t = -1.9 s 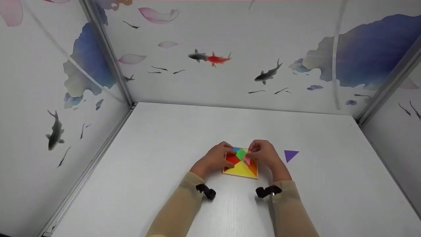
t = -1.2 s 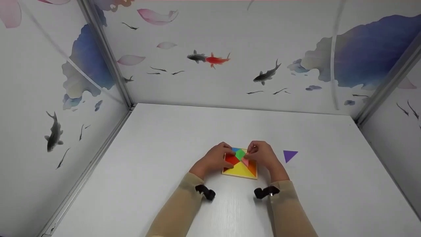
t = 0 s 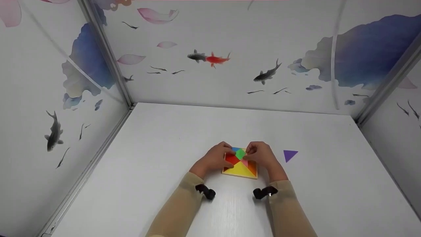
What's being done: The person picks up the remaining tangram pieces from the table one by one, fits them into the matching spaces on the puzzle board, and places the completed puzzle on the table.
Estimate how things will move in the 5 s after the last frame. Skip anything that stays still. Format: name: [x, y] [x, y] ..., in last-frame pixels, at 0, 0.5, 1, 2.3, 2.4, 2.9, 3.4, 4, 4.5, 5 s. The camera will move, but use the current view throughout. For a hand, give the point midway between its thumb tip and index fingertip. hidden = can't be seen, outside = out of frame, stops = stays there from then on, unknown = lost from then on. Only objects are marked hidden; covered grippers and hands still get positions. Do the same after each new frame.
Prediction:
right hand: [248, 156] [248, 157] [249, 157] [253, 151] [255, 150] [260, 148] [267, 148] [278, 149] [282, 149] [283, 152]

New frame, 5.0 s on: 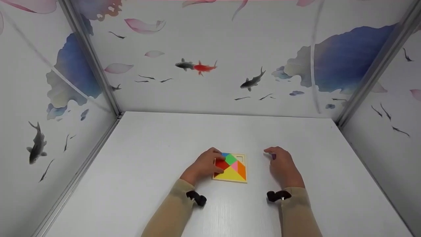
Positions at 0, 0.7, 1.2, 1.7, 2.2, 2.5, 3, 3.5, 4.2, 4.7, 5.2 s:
purple triangle tangram piece: [274, 157] [274, 157] [275, 158] [273, 159] [270, 160] stops
right hand: [271, 156] [273, 157] [277, 158] [276, 159] [274, 160] [273, 161] stops

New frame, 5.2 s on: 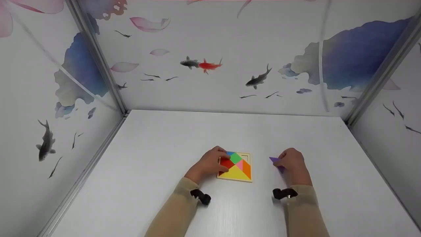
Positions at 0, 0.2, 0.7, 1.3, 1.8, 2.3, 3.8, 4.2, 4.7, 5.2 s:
purple triangle tangram piece: [277, 162] [279, 160] [280, 158] [278, 155] [277, 155] [274, 155] [261, 153] [258, 153] stops
right hand: [280, 164] [281, 162] [282, 157] [281, 153] [280, 152] [277, 152] [264, 150] [262, 150] stops

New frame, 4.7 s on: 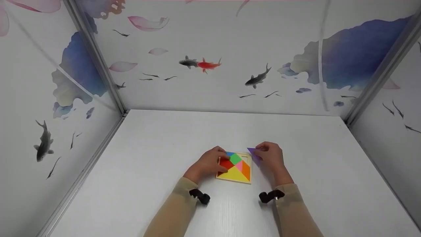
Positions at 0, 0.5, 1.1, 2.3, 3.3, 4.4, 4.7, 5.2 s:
purple triangle tangram piece: [254, 153] [255, 151] [250, 152] [246, 155] stops
right hand: [257, 150] [259, 148] [256, 148] [249, 152] stops

